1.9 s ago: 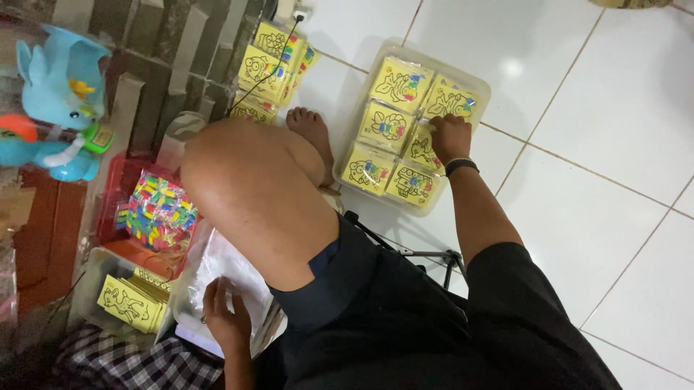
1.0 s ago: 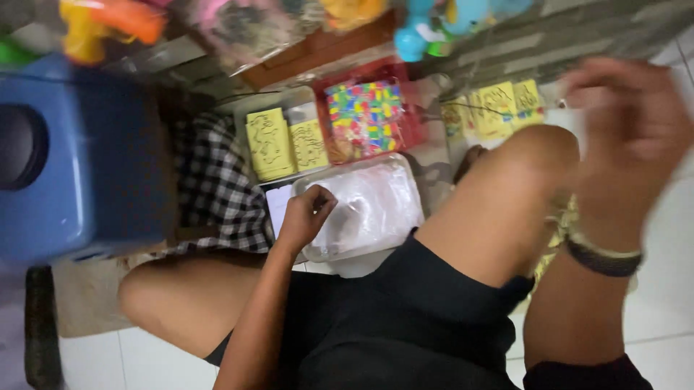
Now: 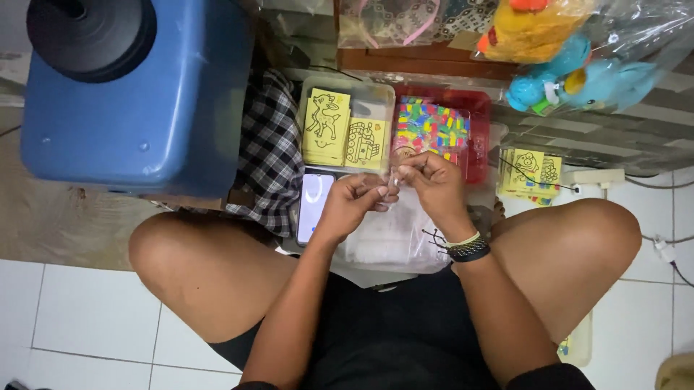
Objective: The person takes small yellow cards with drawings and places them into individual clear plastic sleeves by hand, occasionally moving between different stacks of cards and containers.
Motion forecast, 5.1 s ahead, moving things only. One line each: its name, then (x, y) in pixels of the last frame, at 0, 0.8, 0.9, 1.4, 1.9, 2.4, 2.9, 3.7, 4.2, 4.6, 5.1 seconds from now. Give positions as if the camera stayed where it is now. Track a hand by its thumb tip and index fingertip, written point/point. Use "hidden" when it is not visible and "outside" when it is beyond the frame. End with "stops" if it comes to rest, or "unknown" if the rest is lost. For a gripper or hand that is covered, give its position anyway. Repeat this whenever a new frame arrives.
yellow card with ship drawing: (365, 143) (365, 143) (365, 143) (365, 143) (365, 143) (365, 143) (365, 143) (367, 140) (376, 110) (468, 117) (412, 151)
clear plastic sleeve: (391, 182) (425, 155) (419, 155) (417, 155) (385, 181) (394, 186) (388, 205) (370, 209) (365, 203) (388, 183) (395, 195)
left hand: (386, 189)/(387, 181) (367, 174)/(348, 150) (364, 173)/(327, 138) (381, 188)/(381, 178) (380, 185)/(374, 175) (412, 218)/(396, 170) (380, 210)/(389, 204) (360, 216)/(371, 214) (355, 211)/(366, 204) (374, 195)/(378, 185) (378, 197)/(386, 184)
right hand: (399, 169)/(399, 162) (445, 138)/(445, 136) (436, 146)/(437, 141) (428, 147)/(429, 133) (393, 180)/(393, 169) (394, 171)/(402, 183) (402, 163)/(404, 162) (366, 150)/(368, 111) (393, 95)/(391, 90) (502, 125)/(502, 122) (438, 141)/(440, 146)

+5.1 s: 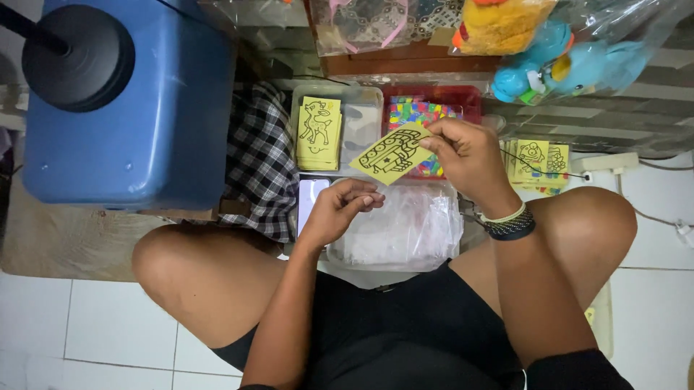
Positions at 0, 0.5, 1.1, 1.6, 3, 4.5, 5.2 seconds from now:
yellow card with ship drawing: (395, 153) (389, 164) (373, 189) (370, 206) (370, 212) (354, 184) (374, 190)
clear plastic sleeve: (385, 197) (382, 203) (375, 205) (371, 207) (371, 213) (355, 184) (374, 190)
left hand: (368, 200)/(376, 187) (368, 199)/(374, 188) (369, 199)/(367, 195) (367, 198)/(369, 187) (369, 204)/(374, 190) (351, 186)/(350, 180) (369, 192)/(368, 186)
right hand: (420, 142)/(422, 147) (414, 149)/(410, 150) (385, 169)/(383, 165) (383, 182)/(380, 174) (409, 153)/(407, 148) (435, 157)/(435, 152) (421, 150)/(418, 143)

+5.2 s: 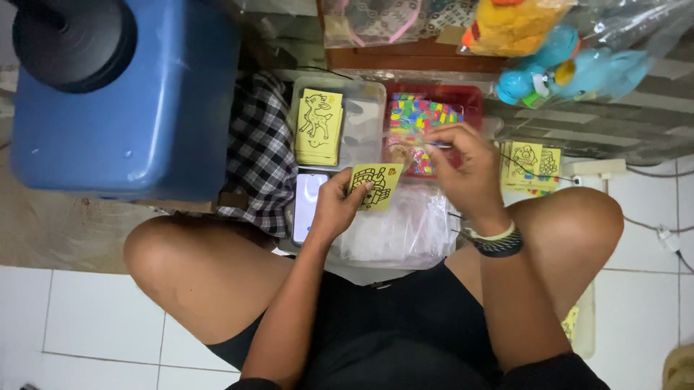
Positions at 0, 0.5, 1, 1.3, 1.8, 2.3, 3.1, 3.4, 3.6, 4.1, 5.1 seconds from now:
yellow card with ship drawing: (374, 186) (380, 191) (377, 194) (373, 193) (371, 189) (365, 188) (366, 198) (365, 194) (365, 192) (368, 195) (356, 188)
clear plastic sleeve: (374, 186) (380, 191) (377, 194) (373, 193) (371, 189) (365, 188) (366, 195) (365, 192) (365, 190) (367, 194) (356, 187)
strip of colorful paint pods: (432, 146) (400, 161) (382, 180) (377, 181) (373, 177) (366, 178) (364, 188) (363, 184) (363, 182) (365, 180) (353, 170)
left hand: (369, 187)/(368, 181) (374, 194)/(375, 181) (377, 193)/(376, 179) (373, 191)/(373, 178) (368, 188)/(365, 176) (358, 176)/(362, 173) (360, 176)/(360, 181) (353, 172)/(357, 169) (358, 172)/(360, 172) (365, 180)/(364, 172) (349, 173)/(345, 161)
right hand: (426, 146)/(423, 140) (400, 160)/(391, 151) (389, 166)/(381, 159) (385, 170)/(383, 158) (390, 162)/(382, 164) (387, 165)/(380, 168) (383, 165)/(374, 164) (375, 169)/(374, 171) (374, 171)/(376, 170) (396, 156)/(386, 157) (438, 160)/(434, 162)

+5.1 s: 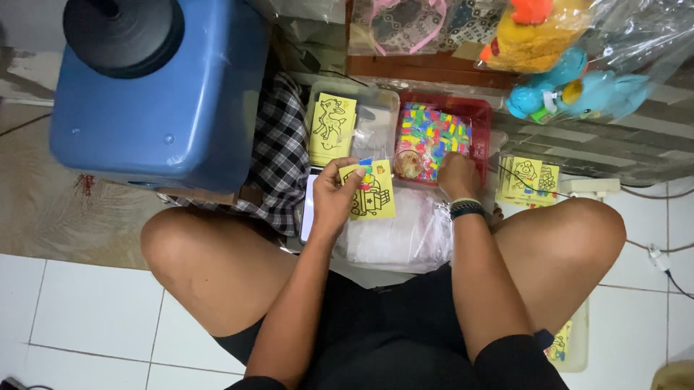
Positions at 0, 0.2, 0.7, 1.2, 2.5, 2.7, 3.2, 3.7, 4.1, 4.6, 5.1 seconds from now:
yellow card with ship drawing: (368, 190) (369, 190) (381, 193) (390, 195) (381, 189) (379, 186) (378, 190) stops
clear plastic sleeve: (368, 188) (369, 189) (381, 192) (390, 194) (381, 189) (379, 186) (378, 190) stops
strip of colorful paint pods: (365, 171) (367, 172) (381, 179) (391, 181) (383, 208) (381, 205) stops
left hand: (361, 174)/(358, 162) (361, 172)/(361, 158) (377, 179)/(378, 164) (385, 192)/(392, 172) (370, 175)/(378, 168) (369, 173)/(376, 164) (366, 176)/(373, 169) (365, 176)/(372, 169) (362, 176)/(369, 169) stops
right hand: (445, 167)/(440, 168) (443, 164)/(435, 163) (401, 159)/(398, 160) (399, 180)/(403, 151) (471, 134)/(470, 128) (454, 158)/(455, 152) (459, 164)/(459, 162) (449, 170)/(452, 160) (449, 167)/(454, 164) (468, 137)/(460, 135) (454, 159)/(457, 160)

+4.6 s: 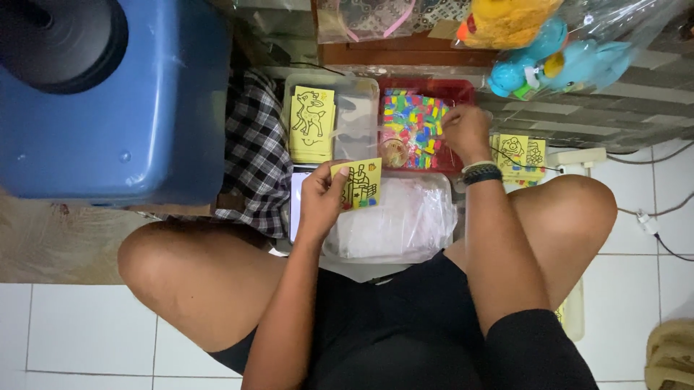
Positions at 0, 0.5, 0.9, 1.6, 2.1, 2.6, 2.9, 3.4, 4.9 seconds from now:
yellow card with ship drawing: (357, 184) (358, 185) (359, 186) (369, 190) (373, 193) (371, 194) (367, 183) (367, 182) (356, 182)
clear plastic sleeve: (357, 184) (358, 185) (359, 186) (369, 190) (373, 193) (371, 194) (367, 183) (367, 180) (356, 182)
strip of colorful paint pods: (361, 203) (362, 205) (362, 205) (367, 207) (371, 210) (373, 212) (370, 202) hidden (359, 202)
wooden toothpick: hidden hidden hidden (418, 141) (386, 163) hidden hidden hidden hidden
left hand: (344, 172)/(351, 163) (344, 173)/(349, 165) (346, 173)/(351, 167) (361, 177)/(367, 171) (362, 182)/(371, 174) (364, 180)/(369, 173) (354, 172)/(360, 162) (359, 171)/(362, 165) (339, 168)/(340, 165)
right hand: (452, 124)/(444, 122) (440, 147)/(443, 148) (445, 145)/(444, 147) (420, 144)/(419, 119) (386, 158)/(383, 150) (369, 170)/(364, 169) (383, 160)/(391, 127) (368, 171)/(364, 166) (374, 169)/(380, 164)

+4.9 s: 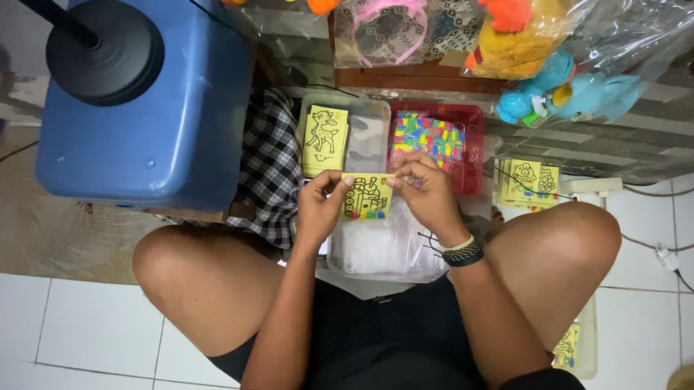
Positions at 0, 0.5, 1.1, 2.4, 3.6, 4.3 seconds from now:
yellow card with ship drawing: (367, 196) (366, 191) (371, 184) (480, 317) hidden hidden
clear plastic sleeve: (367, 196) (366, 191) (371, 184) (480, 317) hidden hidden
strip of colorful paint pods: (369, 214) (371, 213) (382, 203) hidden hidden hidden
left hand: (351, 182)/(352, 179) (351, 185)/(348, 179) (345, 185)/(343, 177) (375, 232)/(378, 221) (370, 227)/(371, 217) (353, 227)/(355, 219)
right hand: (384, 183)/(390, 179) (381, 185)/(385, 173) (387, 170)/(389, 163) (498, 318)/(498, 318) (520, 289)/(515, 280) (388, 173)/(390, 168)

